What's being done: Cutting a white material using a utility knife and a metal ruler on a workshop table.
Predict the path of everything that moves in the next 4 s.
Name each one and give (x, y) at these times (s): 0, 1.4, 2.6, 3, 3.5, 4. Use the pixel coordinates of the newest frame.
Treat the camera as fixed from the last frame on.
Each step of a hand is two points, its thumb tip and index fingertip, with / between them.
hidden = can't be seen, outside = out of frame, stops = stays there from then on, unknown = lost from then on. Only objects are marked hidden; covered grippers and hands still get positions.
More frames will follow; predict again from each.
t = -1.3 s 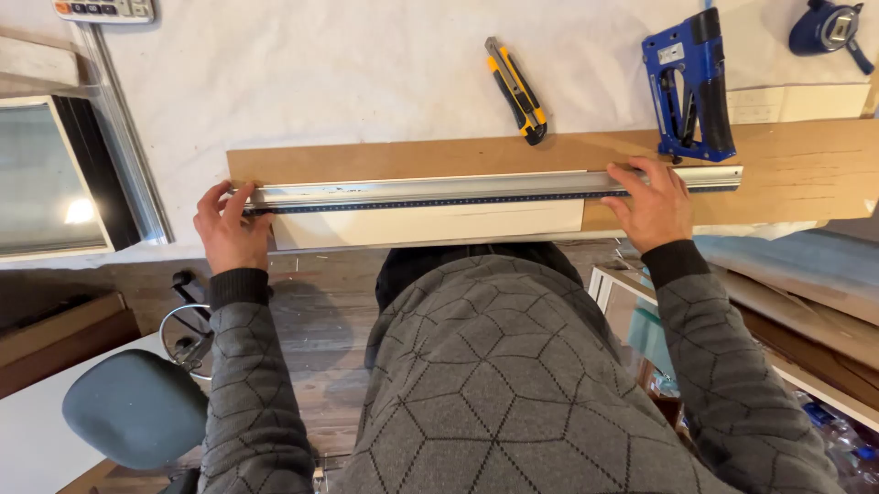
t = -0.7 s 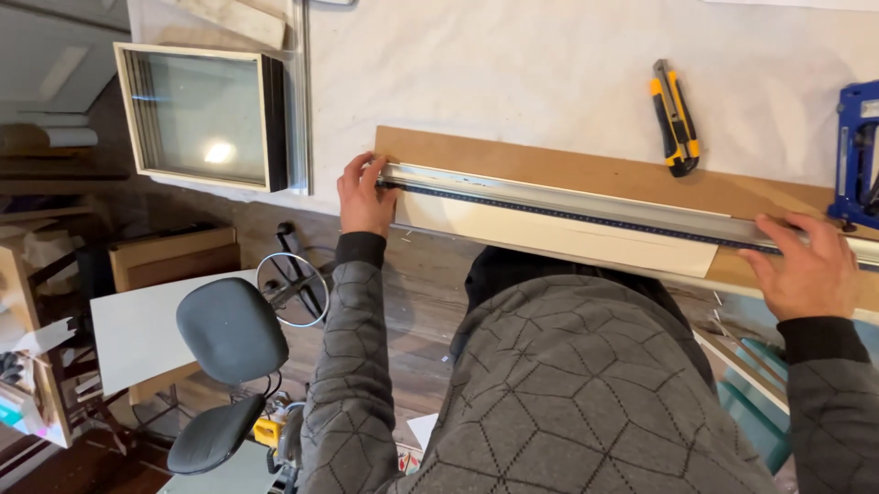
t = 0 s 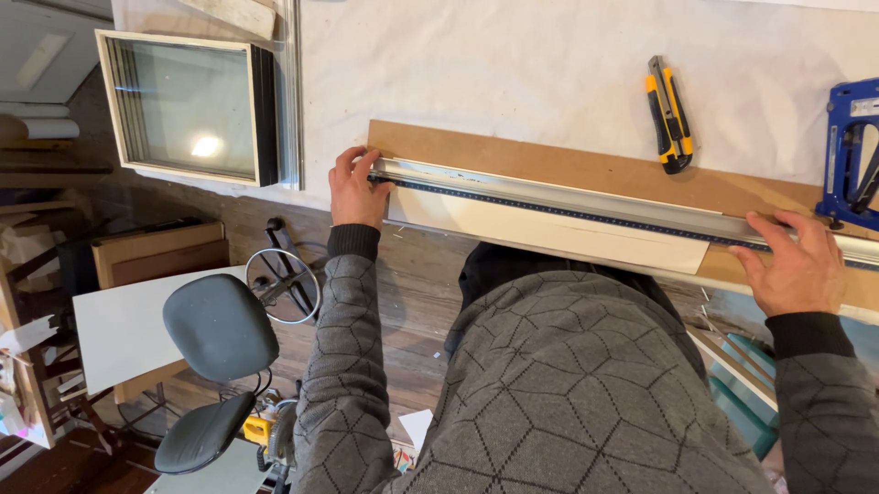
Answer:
long metal ruler: (625, 215) (585, 213) (578, 197) (532, 200) (468, 183) (456, 176)
yellow and black utility knife: (669, 115) (669, 115) (669, 115) (603, 104) (521, 130) (332, 126)
left hand: (389, 189)/(377, 154) (359, 199)/(345, 166) (437, 195)/(425, 170) (452, 182)/(415, 171) (465, 171)/(399, 159) (456, 166)/(400, 153)
right hand: (736, 255)/(757, 230) (704, 245)/(722, 213) (696, 233)/(719, 199) (603, 141)/(642, 104) (562, 140)/(559, 120) (395, 114)/(409, 126)

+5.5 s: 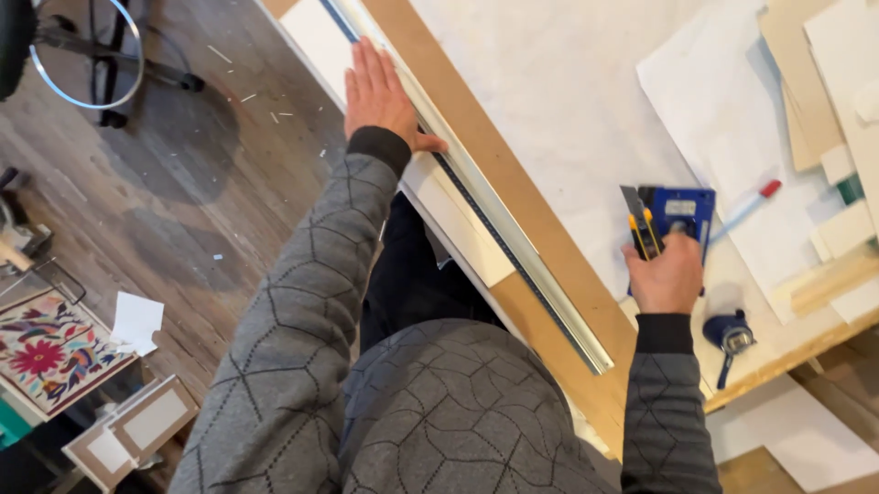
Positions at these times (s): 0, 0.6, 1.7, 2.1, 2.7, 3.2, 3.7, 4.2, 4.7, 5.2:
long metal ruler: (463, 167) (445, 146) (448, 152) (453, 157) (458, 169) (460, 165) (475, 173) (448, 131) (445, 126) (443, 122)
yellow and black utility knife: (643, 233) (473, 83) (376, 13) (414, 63) (496, 178) (555, 259) (603, 316) (525, 159) outside outside
left hand: (446, 149)/(377, 46) (449, 147)/(379, 54) (450, 148)/(382, 55) (448, 144)/(383, 53) (452, 147)/(380, 52) (456, 148)/(386, 52) (455, 148)/(391, 55) (450, 131)/(395, 55) (461, 142)/(395, 59) (462, 141)/(393, 54)
right hand: (627, 248)/(659, 249) (474, 111)/(476, 63) (389, 48)/outside (427, 95)/(413, 52) (505, 208)/(495, 172) (563, 288)/(554, 254) (609, 343)/(600, 307) (524, 181)/(524, 140) (395, 15)/outside outside

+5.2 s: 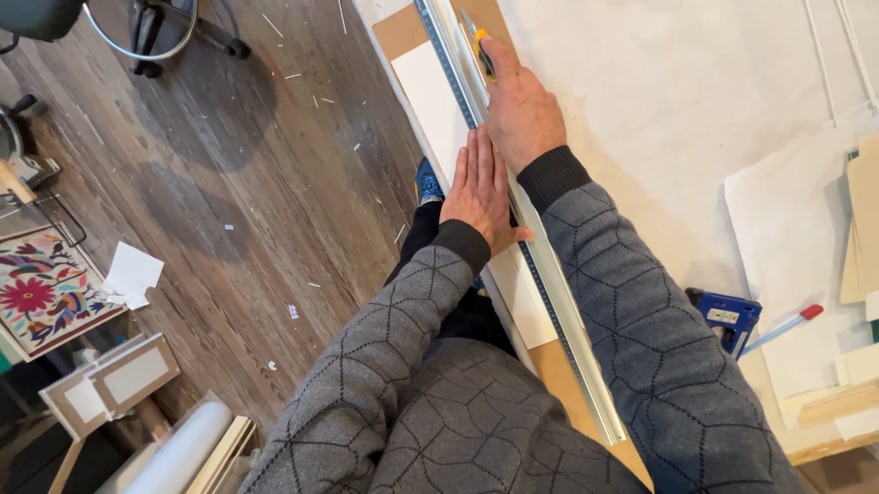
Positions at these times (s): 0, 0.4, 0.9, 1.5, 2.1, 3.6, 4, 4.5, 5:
long metal ruler: (522, 215) (524, 217) (524, 218) (528, 236) (530, 243) (523, 217) (520, 216) (524, 223) (532, 228)
yellow and black utility knife: (483, 54) (482, 63) (503, 106) (572, 281) (608, 378) (481, 55) (480, 53) (498, 89) (555, 230)
right hand: (491, 88)/(494, 39) (488, 94)/(486, 48) (506, 145)/(507, 99) (573, 313)/(572, 278) (605, 408)/(609, 374) (486, 88)/(489, 40) (484, 90)/(487, 43) (501, 128)/(504, 81) (557, 264)/(560, 227)

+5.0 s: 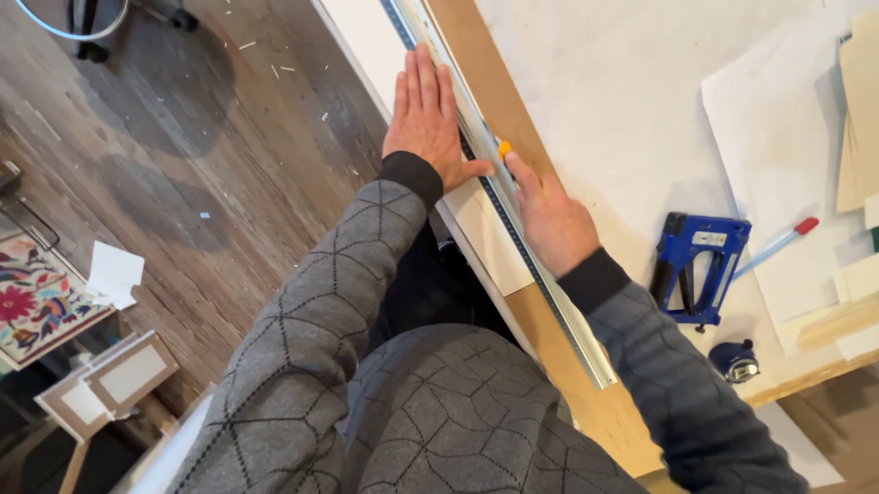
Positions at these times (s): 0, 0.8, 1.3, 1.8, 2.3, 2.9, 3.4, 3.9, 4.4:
long metal ruler: (489, 165) (493, 168) (490, 165) (476, 152) (416, 91) (414, 147) (427, 151) stops
yellow and black utility knife: (511, 162) (573, 283) (595, 325) (629, 203) (531, 289) (489, 304) (489, 294) (484, 299) (492, 294)
thin white strip: hidden hidden (506, 145) (427, 64) stops
left hand: (494, 168)/(436, 62) (496, 169)/(436, 58) (492, 165)/(436, 54) (490, 162)/(426, 45) outside outside outside outside outside
right hand: (518, 198)/(516, 157) (578, 316)/(572, 277) (602, 354)/(598, 318) (602, 222)/(631, 209) (510, 291)/(537, 295) (479, 304)/(495, 315) (480, 295)/(494, 306) (476, 301)/(488, 311) (481, 296)/(495, 307)

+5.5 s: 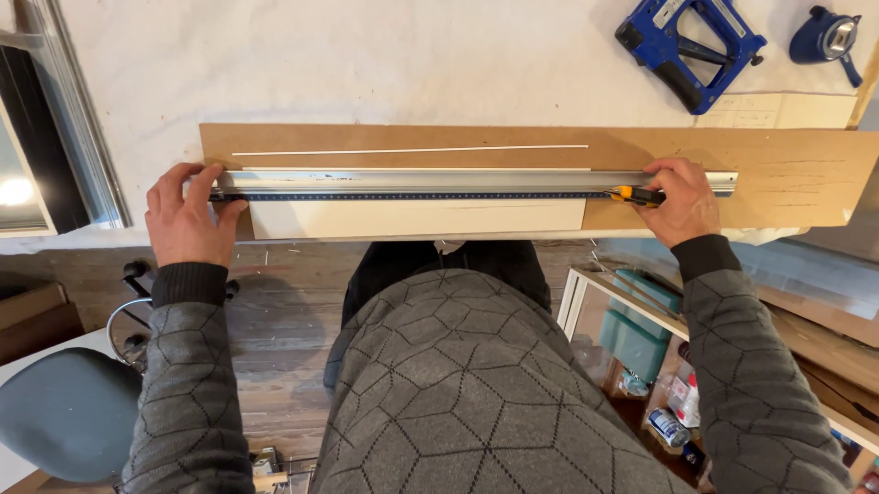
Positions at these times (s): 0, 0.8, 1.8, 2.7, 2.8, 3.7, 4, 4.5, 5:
long metal ruler: (475, 184) (477, 179) (476, 179) (480, 185) (480, 184) (483, 188) (478, 186) (462, 179) (459, 175)
yellow and black utility knife: (636, 196) (641, 193) (647, 192) (654, 197) (653, 196) (655, 200) (652, 199) (639, 185) (633, 180)
left hand: (240, 207)/(217, 174) (245, 202)/(222, 163) (244, 203)/(219, 164) (248, 202)/(222, 163) (248, 202)/(222, 163) (250, 203)/(228, 166) (247, 206)/(249, 180) (268, 208)/(264, 173) (309, 217)/(281, 173)
right hand: (636, 201)/(654, 194) (638, 200)/(657, 191) (641, 200)/(660, 190) (645, 205)/(669, 200) (648, 204)/(669, 199) (648, 208)/(669, 204) (644, 207)/(668, 202) (632, 194)/(655, 183) (630, 186)/(652, 180)

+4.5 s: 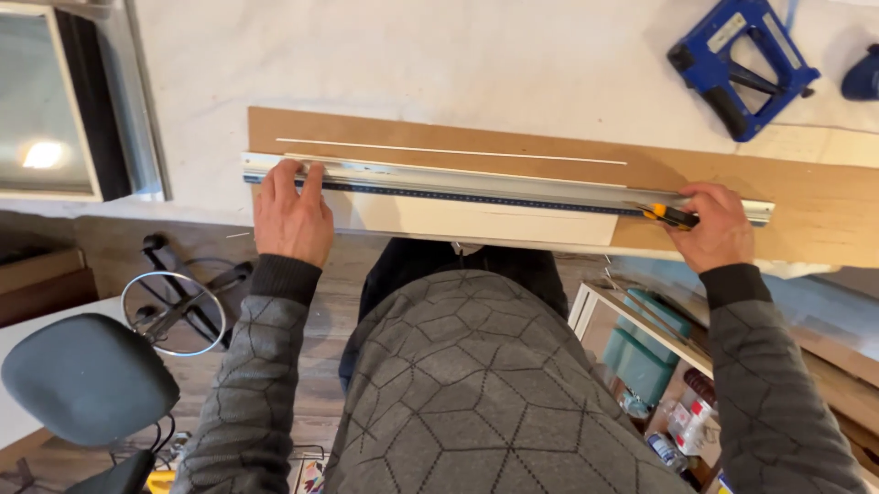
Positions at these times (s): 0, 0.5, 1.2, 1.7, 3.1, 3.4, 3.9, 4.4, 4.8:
long metal ruler: (505, 191) (503, 186) (503, 182) (485, 191) (422, 188) (414, 188) (401, 188) (399, 183) (399, 182)
yellow and black utility knife: (670, 215) (667, 210) (668, 209) (668, 248) (629, 151) (496, 130) (275, 149) (245, 155) (247, 156)
left hand: (316, 198)/(318, 164) (353, 212)/(334, 166) (360, 212)/(346, 165) (373, 203)/(346, 169) (443, 186)/(337, 180) (437, 185)/(336, 178) (436, 184)/(340, 179) stops
right hand: (663, 223)/(687, 215) (663, 215)/(686, 211) (669, 214)/(688, 209) (670, 250)/(684, 244) (614, 186)/(634, 168) (503, 150)/(495, 116) (303, 158)/(260, 140) (272, 162)/(234, 145) (276, 161)/(239, 145)

